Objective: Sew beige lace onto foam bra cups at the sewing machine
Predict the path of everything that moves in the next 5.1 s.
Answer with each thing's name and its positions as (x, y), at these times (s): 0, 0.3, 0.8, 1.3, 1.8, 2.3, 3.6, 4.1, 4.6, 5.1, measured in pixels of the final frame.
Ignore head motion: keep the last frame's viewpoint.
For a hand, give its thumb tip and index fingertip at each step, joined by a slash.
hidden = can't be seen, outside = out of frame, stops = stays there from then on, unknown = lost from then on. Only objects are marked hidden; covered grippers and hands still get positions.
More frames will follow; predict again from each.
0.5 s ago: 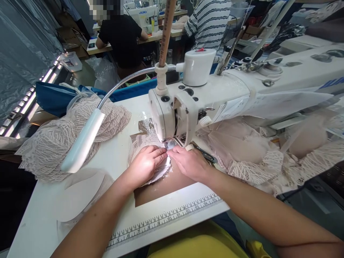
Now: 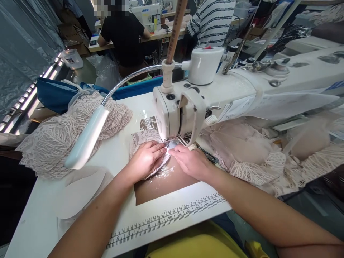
foam bra cup with beige lace: (148, 155) (147, 154) (146, 153) (146, 152) (147, 154) (145, 154) (144, 153) (142, 148) (133, 143) (126, 146)
foam bra cup with beige lace: (82, 193) (82, 193) (82, 193) (82, 193) (82, 193) (82, 193) (82, 193) (82, 193) (82, 193) (86, 209)
left hand: (165, 157)/(170, 150) (165, 160)/(169, 152) (166, 163)/(171, 155) (166, 164)/(171, 156) (167, 166)/(170, 157) (168, 162)/(169, 153) (168, 164)/(171, 158) (162, 154)/(165, 148) (149, 144)/(153, 137) (93, 168)/(87, 163)
right hand: (176, 156)/(168, 153) (178, 154)/(170, 151) (177, 156)/(170, 154) (177, 159)/(170, 158) (177, 159)/(173, 159) (179, 156)/(171, 152) (177, 159)/(171, 157) stops

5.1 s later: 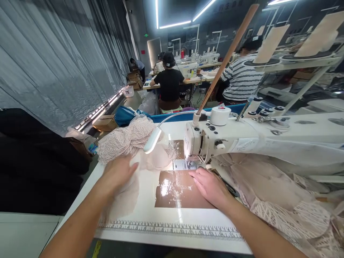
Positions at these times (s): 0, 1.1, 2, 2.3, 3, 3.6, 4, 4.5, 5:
foam bra cup with beige lace: (123, 192) (179, 203) (186, 203) (182, 195) (179, 191) (175, 185) (175, 184) stops
left hand: (136, 163)/(132, 160) (176, 183)/(184, 178) (186, 183)/(187, 183) (186, 180)/(186, 177) (185, 177)/(189, 169) (179, 172)/(187, 168) (186, 178)/(189, 176) (184, 174)/(188, 172) (184, 177)/(192, 175)

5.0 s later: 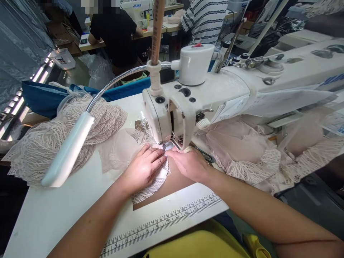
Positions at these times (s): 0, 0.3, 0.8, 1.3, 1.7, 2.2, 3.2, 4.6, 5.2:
foam bra cup with beige lace: (150, 172) (150, 171) (150, 168) (148, 162) (147, 159) (145, 157) stops
left hand: (159, 164)/(169, 158) (159, 164)/(168, 157) (159, 162)/(167, 154) (160, 160)/(166, 152) (158, 161)/(163, 151) (158, 165)/(158, 164) (159, 172)/(165, 159) (156, 173)/(169, 169) (158, 174)/(169, 171)
right hand: (175, 155)/(167, 155) (174, 157)/(166, 155) (174, 156)/(169, 156) (174, 157)/(166, 157) (174, 156)/(165, 154) (175, 157)/(168, 158) (177, 159)/(166, 157) (177, 165)/(169, 168) (178, 164)/(177, 170)

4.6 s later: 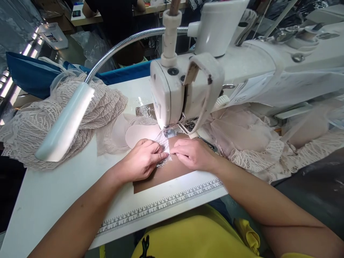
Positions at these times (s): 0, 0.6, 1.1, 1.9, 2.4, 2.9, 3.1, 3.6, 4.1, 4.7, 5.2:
foam bra cup with beige lace: (146, 142) (146, 142) (146, 142) (147, 141) (146, 139) (143, 136) (143, 135) (153, 153) (154, 151) (152, 148) (149, 145)
left hand: (158, 159)/(171, 156) (160, 160)/(171, 158) (159, 162)/(172, 160) (159, 152)/(167, 142) (159, 149)/(168, 141) (158, 145)/(166, 138) (157, 144)/(165, 137) (160, 154)/(161, 147) (168, 155)/(170, 145) (161, 151)/(167, 142) (160, 147)/(167, 140)
right hand: (180, 152)/(171, 155) (181, 151)/(179, 157) (184, 157)/(180, 166) (178, 157)/(171, 158) (178, 150)/(171, 150) (178, 145)/(168, 142) (177, 145)/(167, 142) (180, 144)/(170, 141) (178, 147)/(170, 146) (179, 153)/(172, 153) (178, 152)/(171, 148)

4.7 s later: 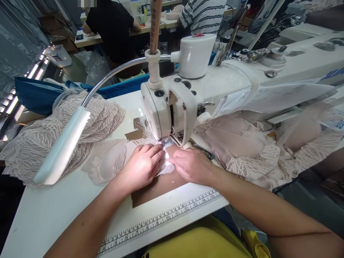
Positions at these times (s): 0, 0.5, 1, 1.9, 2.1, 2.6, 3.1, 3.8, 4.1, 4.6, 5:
foam bra cup with beige lace: (150, 159) (147, 156) (145, 153) (126, 148) (150, 171) (147, 182) (162, 191) (167, 197) (172, 196) (171, 201) (171, 207)
dark metal thread snips: (204, 152) (204, 152) (204, 152) hidden hidden (186, 153) (178, 167) (174, 167) (179, 166) (177, 172) (177, 179)
left hand: (159, 162)/(165, 152) (157, 158)/(165, 150) (155, 155)/(164, 148) (142, 150)/(148, 148) (155, 184)/(161, 183) (145, 170)/(139, 159) (165, 173)/(162, 172) (172, 175)/(165, 180) (156, 188)/(156, 179) (141, 183)/(141, 174) (161, 186)/(164, 180)
right hand: (177, 162)/(170, 163) (176, 161)/(168, 158) (175, 161)/(167, 158) (193, 152)/(186, 146) (199, 151)/(190, 147) (184, 153)/(177, 146) (179, 169)/(169, 161) (169, 168)/(166, 166) (173, 171)/(173, 173) (169, 176)/(170, 179) (170, 184)/(169, 182)

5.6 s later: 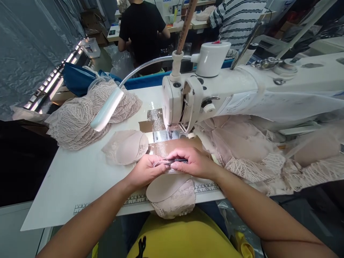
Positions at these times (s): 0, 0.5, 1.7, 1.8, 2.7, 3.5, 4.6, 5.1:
foam bra cup with beige lace: (126, 147) (126, 147) (135, 176) (136, 177) (141, 178) (142, 180) (141, 177) (141, 174)
foam bra cup with beige lace: (170, 190) (171, 184) (177, 183) stops
dark metal thread snips: (176, 161) (179, 147) (163, 151) (163, 151) (164, 153) (161, 153) (162, 151) (163, 151)
left hand: (171, 165)/(166, 173) (168, 162)/(161, 170) (151, 158)/(154, 147) (155, 159)/(156, 151) (158, 157)/(153, 161) (159, 160)/(152, 163) (152, 158)/(154, 156) (155, 152)/(154, 156)
right hand: (172, 165)/(166, 161) (177, 151)/(174, 146) (155, 155)/(163, 159) (155, 155)/(162, 159) (157, 155)/(155, 154) (156, 155)/(156, 156) (154, 154)/(158, 158) (158, 154)/(153, 149)

